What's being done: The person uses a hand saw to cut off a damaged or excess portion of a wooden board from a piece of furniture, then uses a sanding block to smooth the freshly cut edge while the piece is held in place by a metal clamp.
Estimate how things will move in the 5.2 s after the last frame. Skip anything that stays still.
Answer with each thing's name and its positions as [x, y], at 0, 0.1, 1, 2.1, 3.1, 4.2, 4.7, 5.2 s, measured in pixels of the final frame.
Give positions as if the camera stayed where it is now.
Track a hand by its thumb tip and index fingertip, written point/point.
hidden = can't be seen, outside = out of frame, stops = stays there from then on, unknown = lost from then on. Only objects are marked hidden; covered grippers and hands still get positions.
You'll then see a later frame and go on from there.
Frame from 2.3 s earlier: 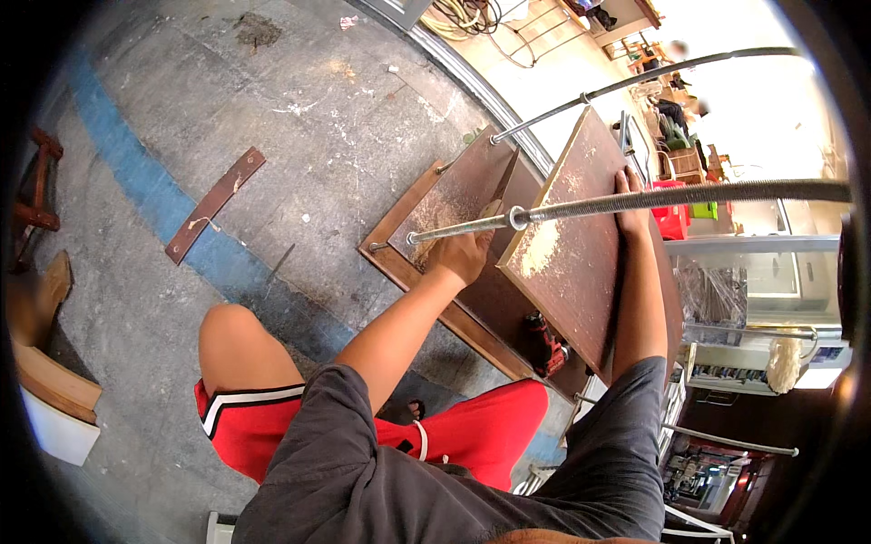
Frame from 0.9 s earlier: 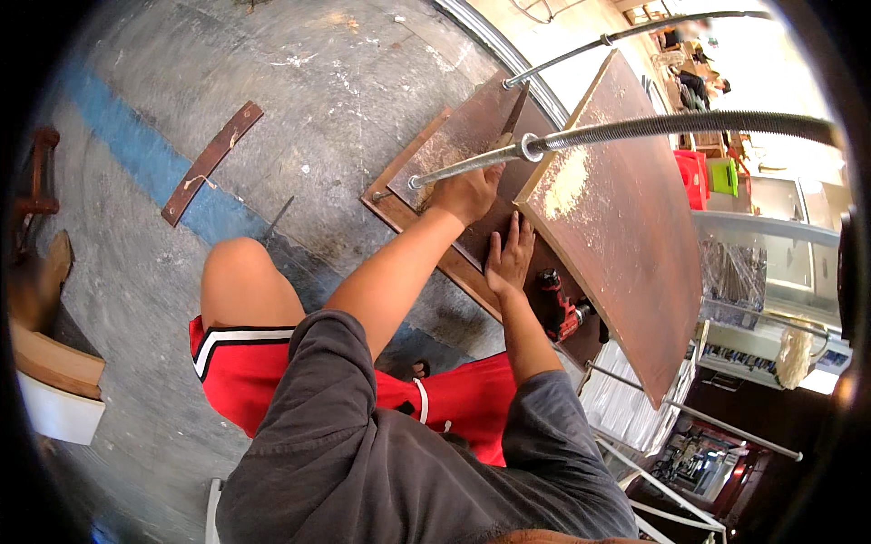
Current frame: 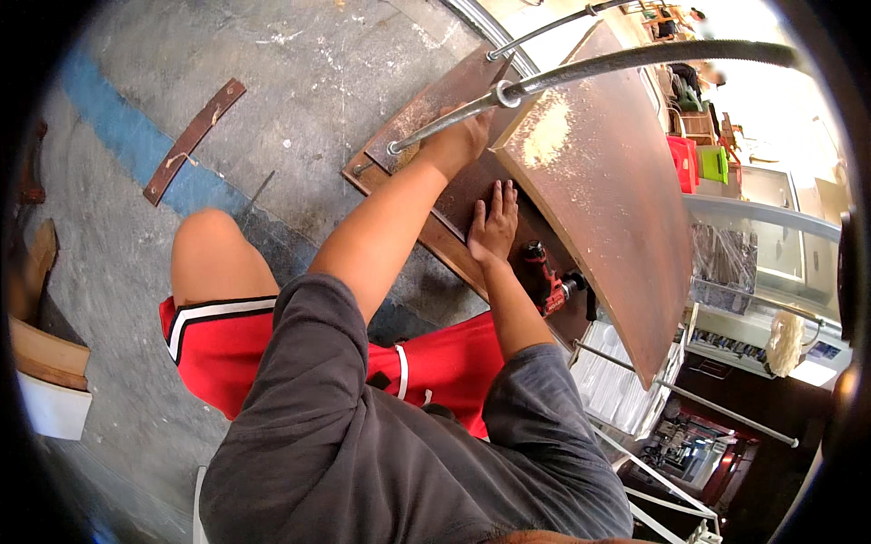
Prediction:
hand saw with wooden handle: [490, 109] [511, 79] [513, 75] [369, 247] [402, 204] [467, 128] [488, 118] [498, 83]
left hand: [494, 109]/[483, 116] [498, 114]/[487, 122] [507, 132]/[498, 132] [345, 320]/[330, 321] [378, 259]/[361, 270] [457, 168]/[433, 183] [481, 140]/[456, 150] [495, 116]/[477, 125]

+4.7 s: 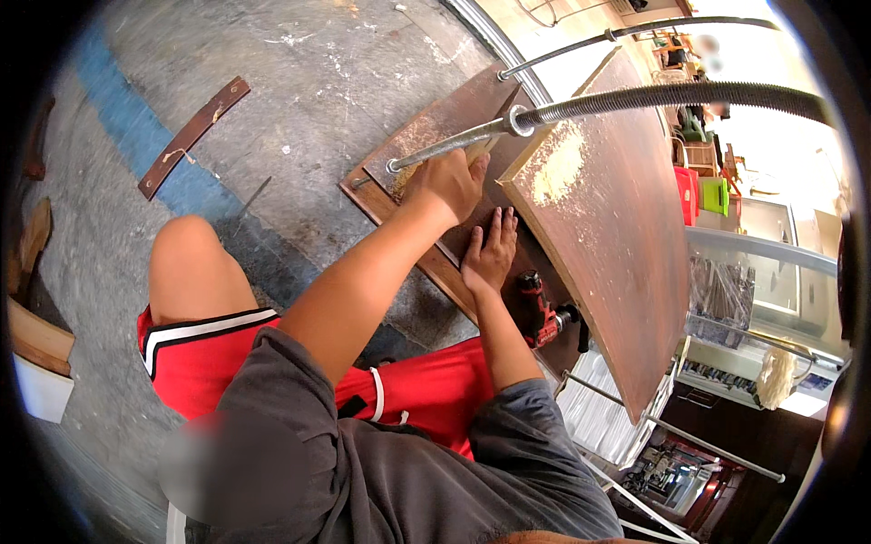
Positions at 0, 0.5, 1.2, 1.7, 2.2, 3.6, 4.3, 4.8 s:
hand saw with wooden handle: [493, 139] [506, 102] [514, 99] [509, 114] [504, 111] [510, 101] [516, 89] [518, 109]
left hand: [484, 162]/[457, 170] [500, 137]/[480, 145] [513, 139]/[493, 139] [503, 150]/[491, 144] [502, 151]/[485, 147] [499, 158]/[493, 148] [513, 146]/[502, 146] [488, 157]/[483, 144]
right hand: [479, 230]/[497, 212] [475, 232]/[494, 216] [469, 237]/[477, 228] [468, 250]/[472, 239] [468, 248]/[472, 236] [474, 241]/[478, 227] [469, 242]/[473, 228] [468, 241]/[472, 230]

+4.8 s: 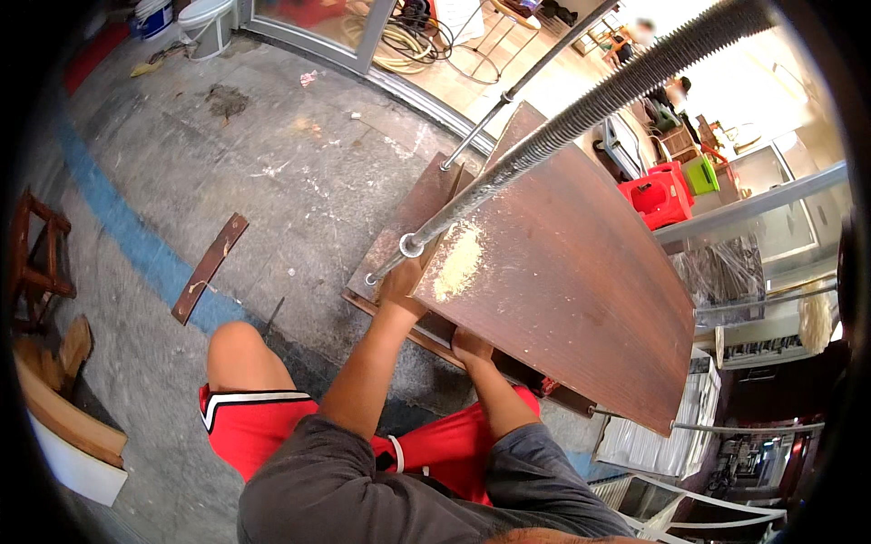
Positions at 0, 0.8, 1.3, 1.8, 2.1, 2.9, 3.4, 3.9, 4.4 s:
hand saw with wooden handle: [450, 193] [442, 181] [437, 187] [445, 191] [444, 180] [446, 175] hidden hidden hidden
left hand: [436, 245]/[432, 233] [446, 239]/[444, 221] [429, 230]/[432, 227] [438, 230]/[440, 226] [435, 231]/[438, 228] [435, 214]/[441, 215] [428, 224]/[435, 228] [435, 230]/[444, 228] [437, 231]/[443, 219]

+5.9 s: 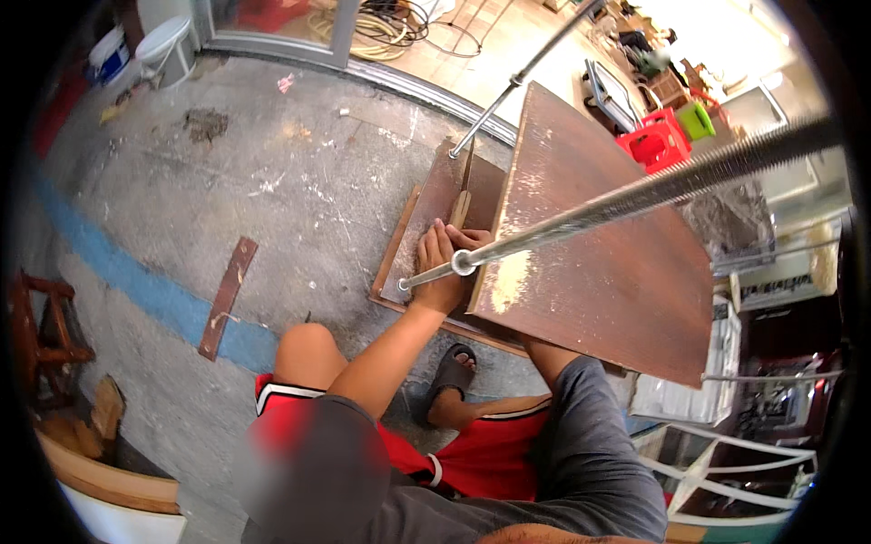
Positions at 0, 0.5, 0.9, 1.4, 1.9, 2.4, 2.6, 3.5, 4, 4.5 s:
hand saw with wooden handle: [463, 199] hidden hidden hidden hidden [402, 184] [435, 176] [443, 202] [417, 224] [424, 240]
left hand: [455, 249]/[439, 222] [401, 209]/[397, 202] [437, 232]/[437, 230] [485, 191]/[490, 196] [452, 190]/[454, 192] [402, 215]/[405, 213] [447, 207]/[446, 204] [442, 229]/[428, 223] [402, 250]/[398, 237] [369, 235]/[382, 224]
right hand: [464, 240]/[472, 226] [469, 250]/[476, 233] [479, 267]/[484, 248] [510, 330]/[505, 304] [642, 478]/[688, 345] unknown

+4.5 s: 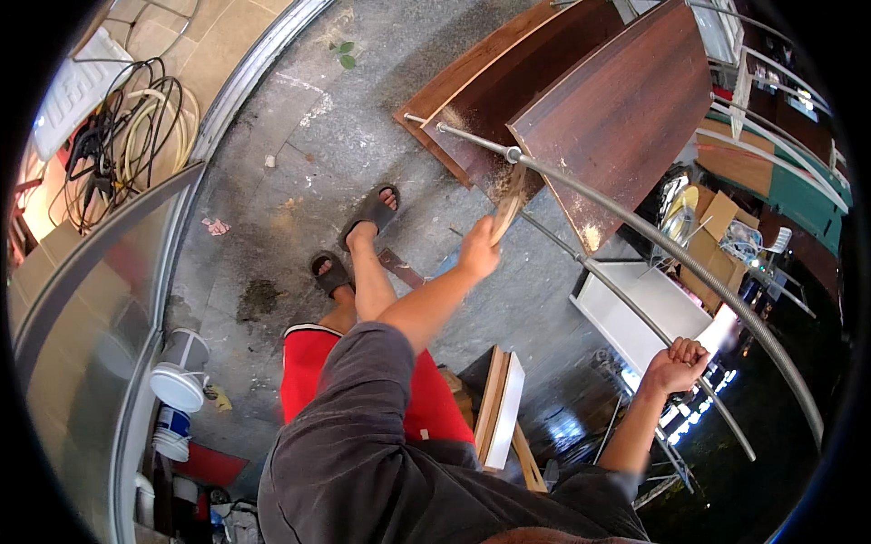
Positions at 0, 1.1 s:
hand saw with wooden handle: [512, 201] [330, 90]
left hand: [496, 236]/[490, 223] [288, 66]/[293, 57]
right hand: [708, 354]/[699, 351] [698, 398]/[692, 387]

